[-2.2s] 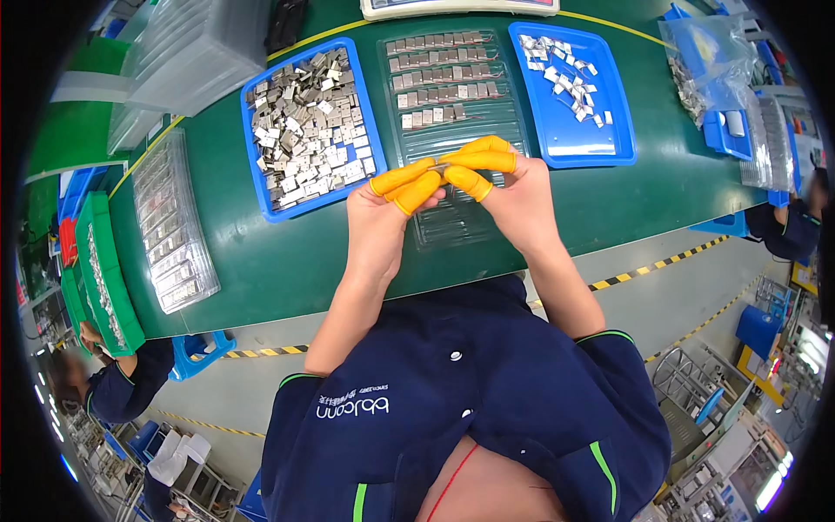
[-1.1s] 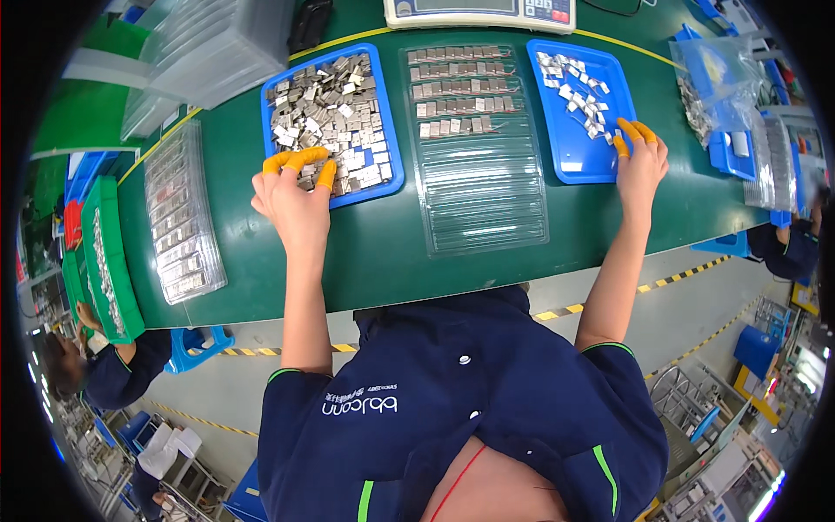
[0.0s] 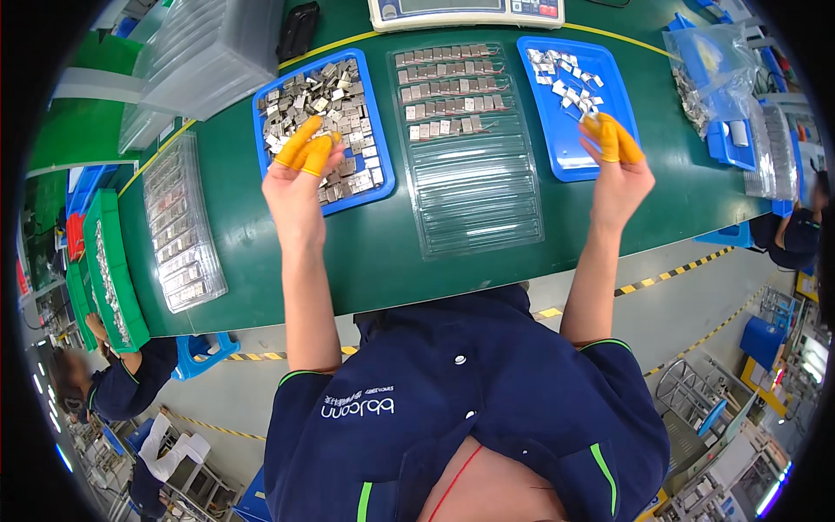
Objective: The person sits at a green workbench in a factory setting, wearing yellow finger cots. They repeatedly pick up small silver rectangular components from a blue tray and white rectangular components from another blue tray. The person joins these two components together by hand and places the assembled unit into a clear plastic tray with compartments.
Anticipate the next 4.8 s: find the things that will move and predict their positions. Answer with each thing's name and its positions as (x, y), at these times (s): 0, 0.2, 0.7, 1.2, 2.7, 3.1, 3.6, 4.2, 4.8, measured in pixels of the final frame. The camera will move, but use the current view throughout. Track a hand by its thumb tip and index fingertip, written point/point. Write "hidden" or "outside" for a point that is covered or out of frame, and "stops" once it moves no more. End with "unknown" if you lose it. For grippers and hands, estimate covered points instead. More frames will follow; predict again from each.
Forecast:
silver metal shell: (331, 136) (401, 147) (441, 155) (449, 165) (483, 122) stops
white wired component: (591, 116) (515, 123) (458, 159) (464, 168) hidden hidden hidden hidden hidden
silver metal shell: hidden hidden hidden hidden hidden hidden (327, 142) (415, 176) (438, 187)
white wired component: hidden hidden hidden hidden hidden (595, 123) (597, 117) (450, 165) (454, 177)
left hand: (323, 141)/(322, 129) (382, 157)/(386, 139) (426, 164)/(425, 144) (439, 171)/(438, 147) (384, 178)/(383, 160) (334, 155)/(314, 147) (325, 150)/(314, 142) (416, 188)/(403, 165) (437, 200)/(428, 177)
right hand: (604, 128)/(600, 116) (521, 140)/(526, 121) (472, 167)/(469, 147) (469, 179)/(467, 159) (572, 108)/(578, 95) (604, 133)/(611, 130) (596, 125)/(600, 107) (458, 173)/(457, 151) (466, 182)/(464, 165)

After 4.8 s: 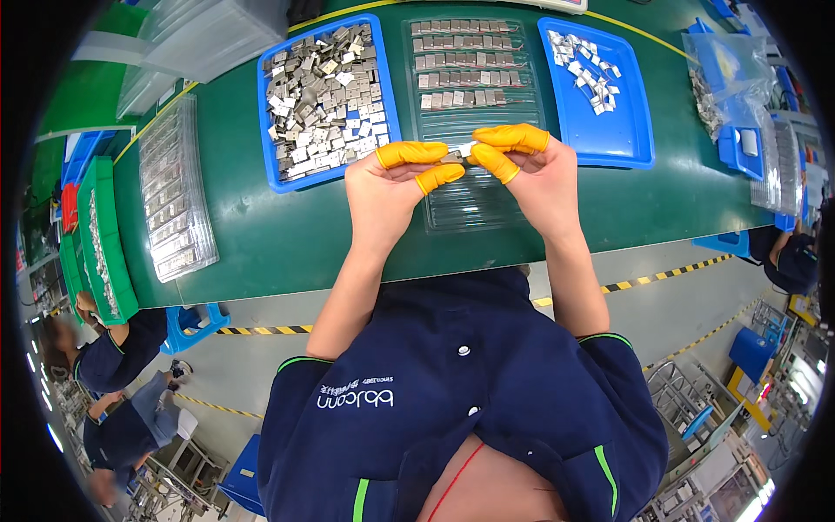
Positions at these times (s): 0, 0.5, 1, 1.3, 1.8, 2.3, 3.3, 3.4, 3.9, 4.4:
silver metal shell: (453, 154) (476, 185) (505, 123) (510, 100) stops
white wired component: (467, 149) (482, 185) hidden hidden hidden hidden hidden hidden hidden hidden
silver metal shell: hidden hidden hidden hidden hidden hidden (445, 135) (445, 139) (435, 122) (462, 142)
white wired component: hidden hidden hidden hidden hidden (612, 102) (495, 124) (495, 126) (480, 133) (474, 137)
left hand: (448, 171)/(440, 147) (464, 195)/(458, 171) (465, 168)/(454, 129) (397, 150)/(397, 131) (320, 146)/(311, 133) (333, 133)/(318, 120) (428, 136)/(433, 118) (428, 140)/(432, 126) (431, 138)/(422, 116) (451, 159)/(446, 135)
right hand: (480, 154)/(479, 137) (481, 184)/(473, 167) (513, 129)/(515, 115) (521, 107)/(525, 99) (610, 108)/(620, 103) (614, 111)/(622, 110) (500, 134)/(497, 113) (504, 134)/(499, 114) (494, 142)/(494, 120) (490, 143)/(490, 126)

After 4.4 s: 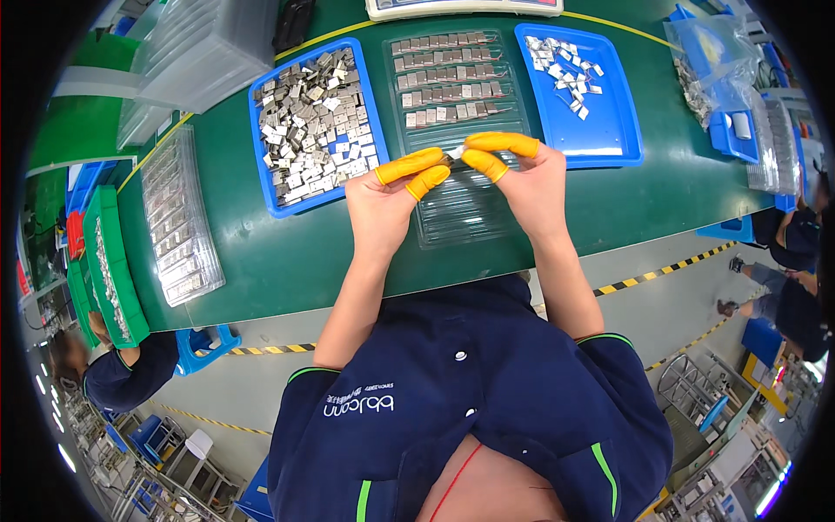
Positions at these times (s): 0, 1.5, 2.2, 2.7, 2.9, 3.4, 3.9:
silver metal shell: (446, 158) (429, 149) (434, 147) (478, 158) (495, 173) (512, 158) (492, 110)
left hand: (437, 176)/(430, 152) (424, 153)/(421, 133) (427, 155)/(422, 133) (466, 159)/(467, 143) (481, 178)/(483, 161) (497, 161)/(500, 145) (486, 116)/(480, 102)
right hand: (473, 157)/(471, 140) (463, 158)/(477, 132) (459, 164)/(459, 146) (496, 169)/(486, 161) (504, 190)/(496, 179) (529, 175)/(520, 163) (524, 129)/(524, 110)

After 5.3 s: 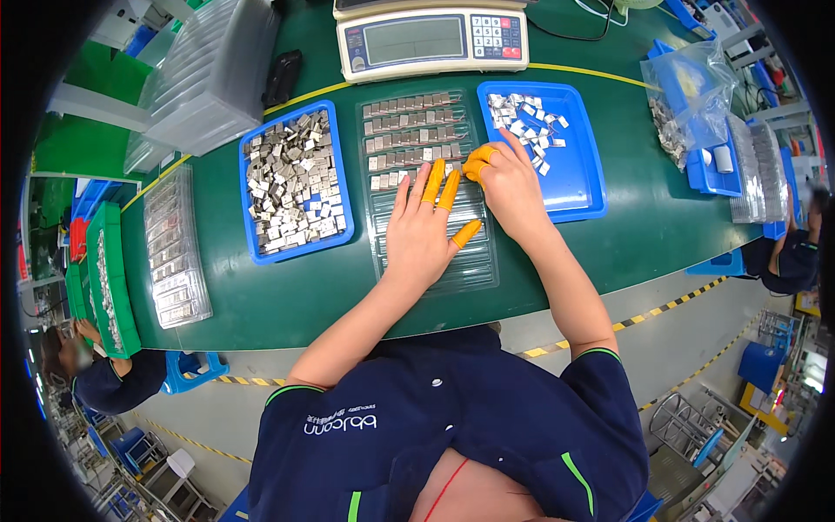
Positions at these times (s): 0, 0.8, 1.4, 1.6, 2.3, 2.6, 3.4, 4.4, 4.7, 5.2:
silver metal shell: hidden hidden hidden hidden hidden hidden (340, 209) (373, 232) (378, 249) (383, 257)
white wired component: hidden hidden hidden hidden (570, 130) (587, 147) (567, 150) (388, 227) (386, 251) hidden
right hand: (486, 176)/(474, 169) (504, 154)/(505, 142) (566, 147)/(571, 140) (563, 152)/(568, 142) (576, 147)/(584, 137) (583, 151)/(596, 141) (571, 163)/(583, 155) (404, 237)/(400, 216) (392, 255)/(389, 234) (388, 262)/(385, 249)

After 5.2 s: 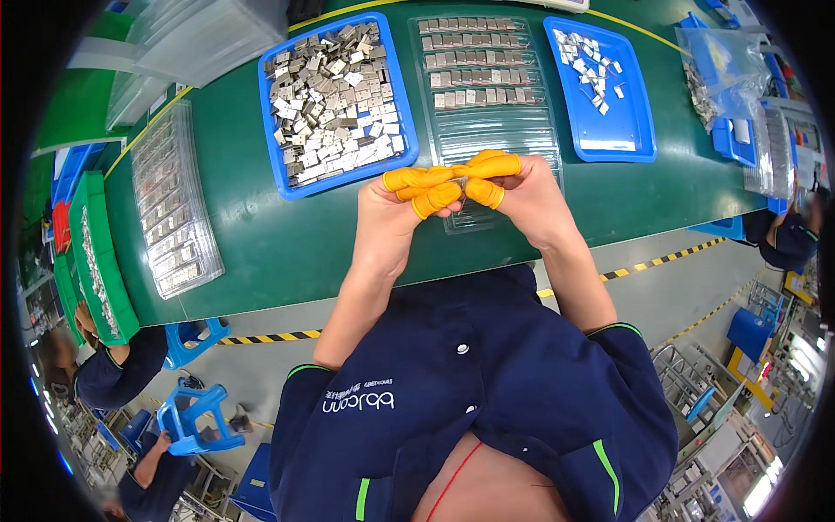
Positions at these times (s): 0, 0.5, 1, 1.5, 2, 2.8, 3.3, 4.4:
silver metal shell: (462, 181) (456, 117) (441, 120) stops
silver metal shell: hidden hidden hidden hidden (402, 142) (401, 140) (380, 125) (457, 152)
white wired component: hidden hidden hidden hidden (606, 85) (617, 92) (620, 92) (466, 150)
left hand: (447, 190)/(450, 174) (367, 152)/(356, 134) (375, 157)/(354, 149) (373, 155)/(358, 145) (376, 150)/(370, 135) (386, 150)/(377, 136) (377, 132)/(358, 123) (439, 160)/(434, 140)
right hand: (465, 187)/(458, 173) (470, 121)/(469, 111) (497, 120)/(497, 110) (596, 106)/(609, 102) (612, 97)/(623, 98) (625, 98)/(628, 90) (622, 104)/(628, 98) (483, 157)/(482, 136)

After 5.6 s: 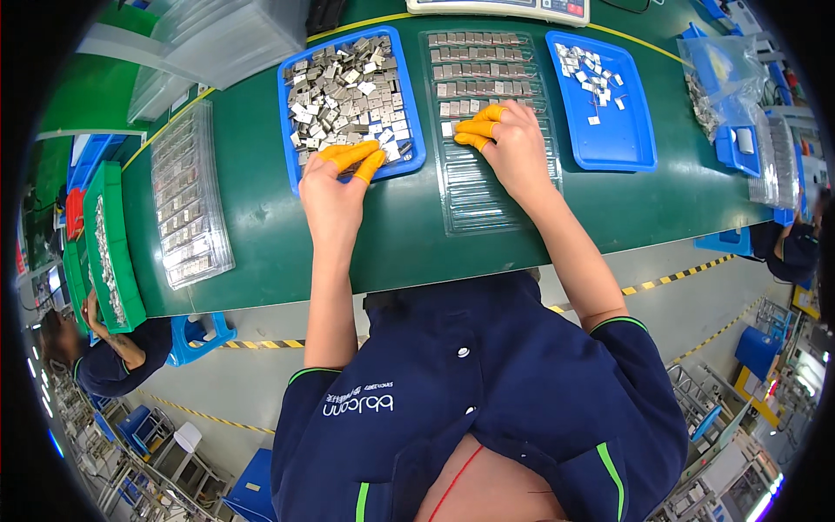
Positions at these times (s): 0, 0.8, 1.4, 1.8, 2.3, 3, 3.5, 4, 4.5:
silver metal shell: hidden (402, 131) (447, 154) (456, 158) (467, 194) (469, 127) stops
white wired component: (594, 120) (591, 119) (484, 148) (466, 154) (475, 193) hidden hidden hidden hidden
left hand: (376, 161)/(368, 144) (391, 135)/(395, 125) (435, 161)/(433, 141) (441, 167)/(439, 146) (451, 194)/(454, 177) (385, 160)/(382, 145) (359, 157)/(351, 143) (360, 142)/(348, 126) (361, 131)/(350, 129)
right hand: (470, 137)/(470, 125) (598, 125)/(606, 122) (494, 152)/(492, 132) (476, 164)/(478, 144) (476, 195)/(462, 180) (487, 135)/(488, 119) (482, 139)/(477, 128) (597, 100)/(600, 86) (582, 94)/(588, 75)

